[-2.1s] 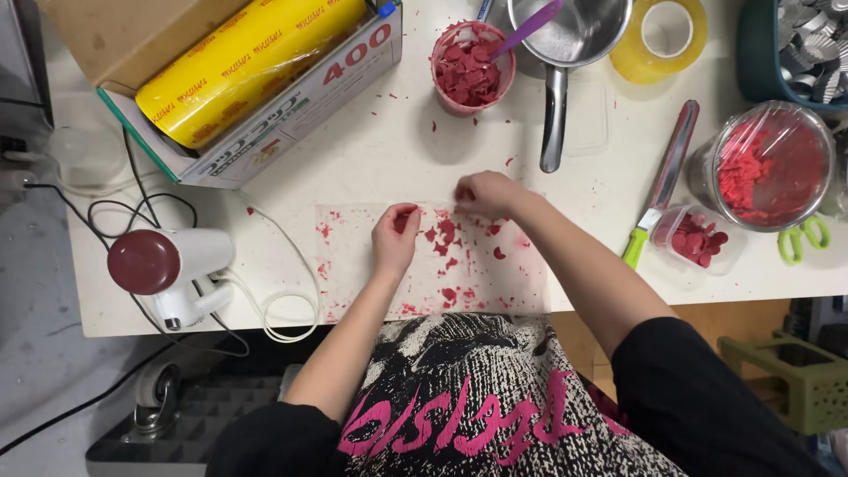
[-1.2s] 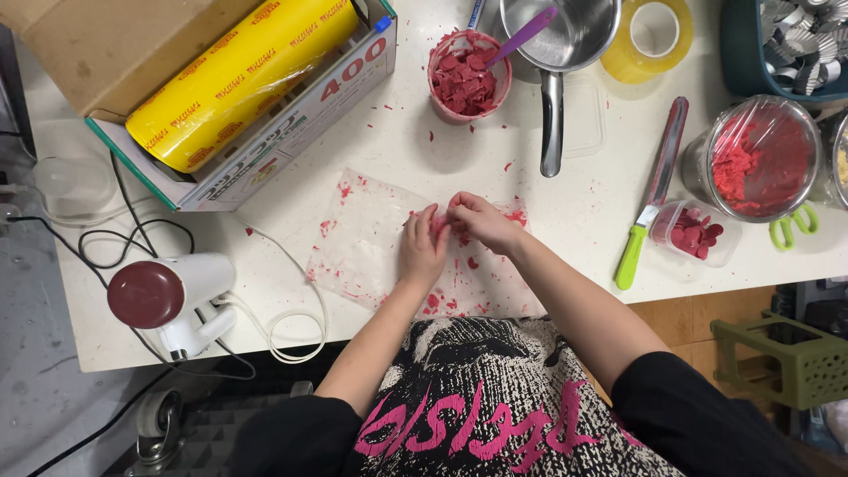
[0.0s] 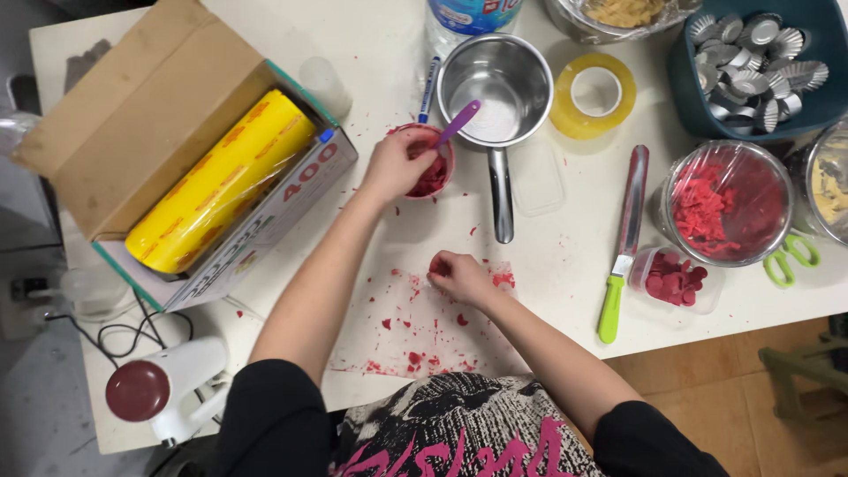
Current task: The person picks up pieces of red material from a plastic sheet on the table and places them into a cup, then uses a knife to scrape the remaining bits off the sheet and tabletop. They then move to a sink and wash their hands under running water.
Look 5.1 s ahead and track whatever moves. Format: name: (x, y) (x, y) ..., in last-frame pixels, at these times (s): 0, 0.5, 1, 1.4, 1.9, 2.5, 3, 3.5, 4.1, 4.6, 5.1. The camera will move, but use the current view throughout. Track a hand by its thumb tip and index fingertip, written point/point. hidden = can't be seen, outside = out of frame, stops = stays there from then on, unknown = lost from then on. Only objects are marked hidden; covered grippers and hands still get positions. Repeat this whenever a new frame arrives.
handful of red flakes: (420, 150) (428, 156) (432, 171) hidden hidden hidden hidden hidden hidden hidden hidden
left hand: (432, 147)/(434, 132) (431, 168)/(424, 161) (423, 173)/(421, 144) (410, 303)/(406, 283) (425, 356)/(425, 334) (423, 322)/(419, 319) (418, 157)/(418, 139) (432, 176)/(432, 163) (411, 151)/(421, 133) (421, 223)/(420, 209) (489, 309)/(473, 277)
right hand: (432, 276)/(435, 272) (438, 271)/(442, 269) (446, 261)/(443, 255) (487, 310)/(490, 298) (471, 312)/(472, 300) (474, 316)/(476, 299) (507, 312)/(513, 297) (528, 302)/(549, 286) (521, 312)/(521, 290) (530, 298)/(509, 300) (534, 291)/(541, 291)

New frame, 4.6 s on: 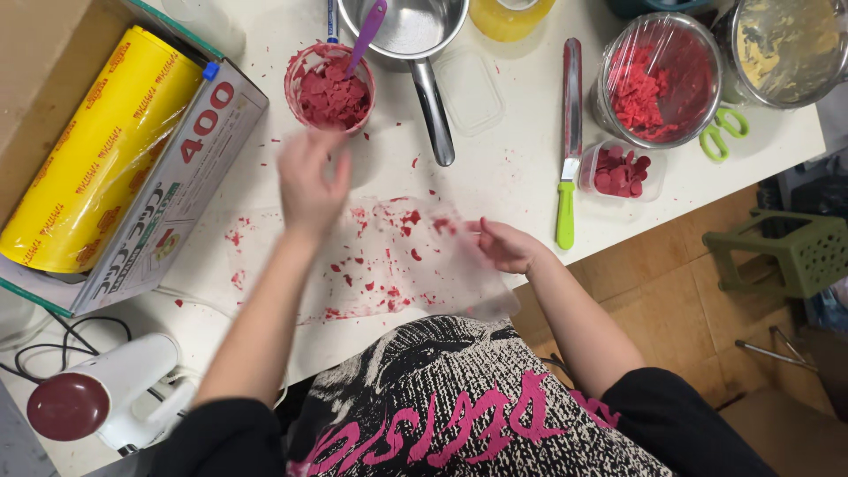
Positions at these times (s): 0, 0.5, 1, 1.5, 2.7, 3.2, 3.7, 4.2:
clear plastic sheet with red specks: (368, 260) (370, 254) (364, 253) (377, 255) (370, 249) (372, 255) (368, 247) (362, 243)
left hand: (346, 157)/(340, 140) (439, 236)/(417, 208) (450, 199)/(425, 176) (430, 203)/(423, 190) (445, 195)/(427, 181) (434, 201)/(428, 188) (412, 212)/(402, 208) (440, 206)/(418, 184)
right hand: (480, 220)/(461, 227) (483, 212)/(489, 210) (474, 208)/(445, 187) (460, 181)/(445, 190) (454, 195)/(439, 195) (462, 194)/(459, 191) (445, 203)/(437, 200) (448, 205)/(426, 201)

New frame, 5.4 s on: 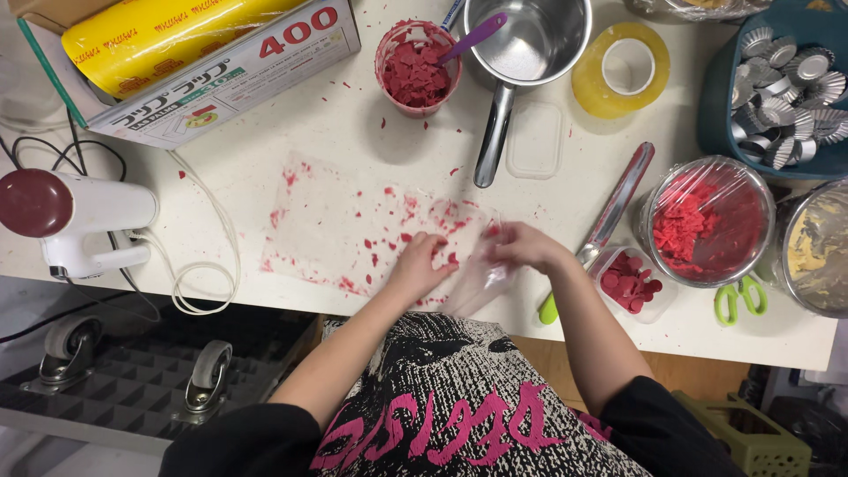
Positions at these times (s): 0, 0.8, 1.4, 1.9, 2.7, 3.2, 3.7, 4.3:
clear plastic sheet with red specks: (387, 238) (380, 214) (390, 242) (391, 217) (393, 226) (399, 225) (392, 234) (398, 226)
left hand: (454, 267)/(443, 244) (446, 249)/(443, 222) (439, 231)/(441, 228) (401, 106)/(412, 96) (383, 76)/(397, 39) (380, 250)/(378, 232) (413, 244)/(410, 224) (400, 260)/(394, 241)
right hand: (491, 252)/(481, 238) (475, 236)/(452, 233) (487, 233)/(472, 233) (490, 231)/(485, 235) (487, 236)/(483, 238) (497, 229)/(498, 226) (476, 232)/(470, 232) (493, 220)/(488, 222)

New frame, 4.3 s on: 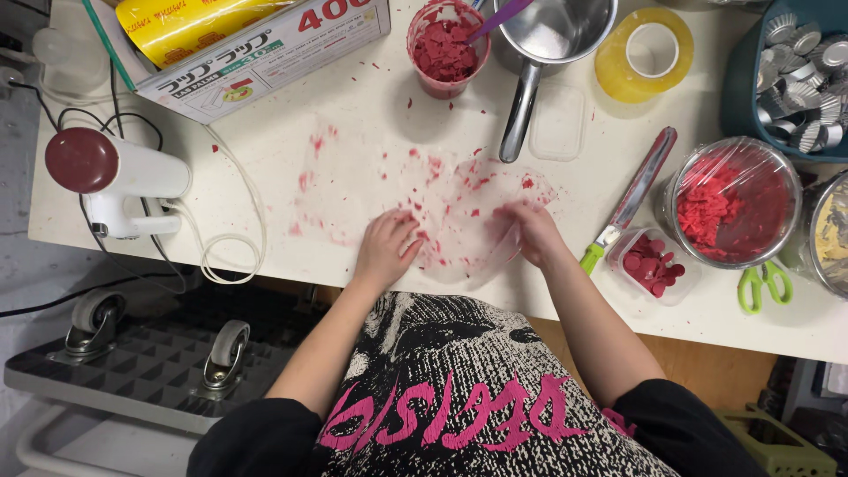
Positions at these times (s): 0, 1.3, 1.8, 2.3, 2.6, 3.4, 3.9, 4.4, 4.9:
clear plastic sheet with red specks: (417, 209) (405, 189) (407, 180) (409, 178) (425, 184) (394, 182) (392, 186) (387, 180) (395, 183)
left hand: (419, 242)/(414, 223) (411, 232)/(415, 214) (403, 213)/(391, 174) (409, 212)/(388, 170) (398, 195)/(397, 184) (404, 216)/(392, 186) (394, 208)/(397, 201) (401, 218)/(395, 196) (387, 185)/(393, 189)
right hand: (511, 206)/(506, 209) (432, 224)/(425, 226) (430, 217)/(423, 208) (420, 223)/(419, 208) (432, 224)/(425, 210) (437, 223)/(423, 216) (430, 220)/(416, 216) (428, 217)/(414, 214) (436, 224)/(422, 222)

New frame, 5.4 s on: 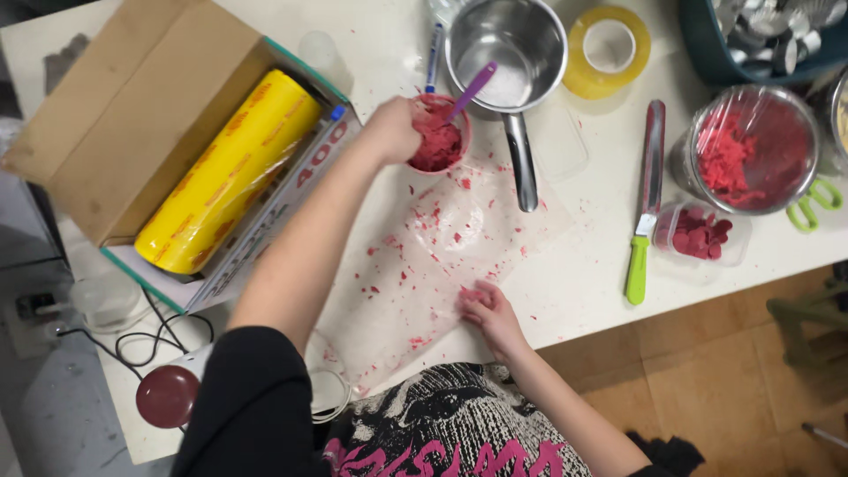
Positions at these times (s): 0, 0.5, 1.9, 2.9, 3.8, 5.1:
clear plastic sheet with red specks: (424, 265) (424, 265) (424, 265) (424, 265) (381, 247) (361, 212)
green-handled palette knife: (647, 204) (647, 204) (651, 193) (544, 280) (606, 296) (448, 317)
left hand: (425, 128)/(436, 115) (427, 129)/(439, 117) (376, 314)/(367, 293) (408, 182)/(394, 160) (432, 231)/(430, 225) (379, 195)/(377, 189)
right hand: (470, 300)/(476, 283) (520, 307)/(526, 288) (616, 244)/(630, 229) (566, 354)/(569, 336) (599, 350)/(597, 343) (482, 379)/(482, 371)

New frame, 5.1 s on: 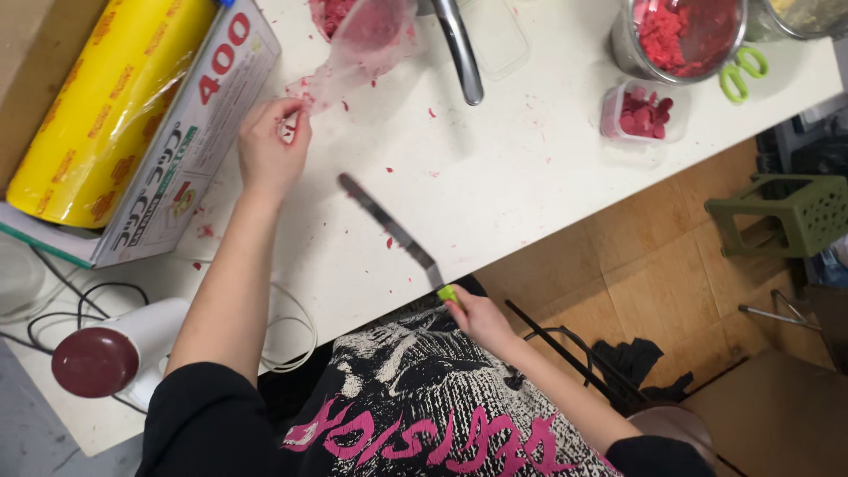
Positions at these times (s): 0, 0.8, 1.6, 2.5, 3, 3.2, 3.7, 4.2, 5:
clear plastic sheet with red specks: (285, 133) (284, 143) (267, 201) (266, 188) (268, 175) (262, 185) (224, 179) (249, 182) (432, 232)
green-handled palette knife: (404, 242) (441, 245) (462, 262) (524, 200) (524, 212) (518, 220) (552, 204) (563, 205) (523, 194)
left hand: (304, 115)/(300, 107) (323, 155)/(322, 144) (360, 274)/(341, 227) (360, 229)/(345, 207) (362, 171)/(338, 170) (335, 154)/(291, 156) (244, 118)/(209, 132) (360, 186)/(329, 155) (479, 244)/(467, 209)
right hand: (450, 303)/(448, 297) (504, 279)/(490, 273) (529, 274)/(524, 273) (577, 240)/(564, 241) (571, 259)/(557, 256) (560, 267)/(546, 263) (588, 260)/(573, 258) (603, 261)/(586, 258) (571, 234)/(556, 233)

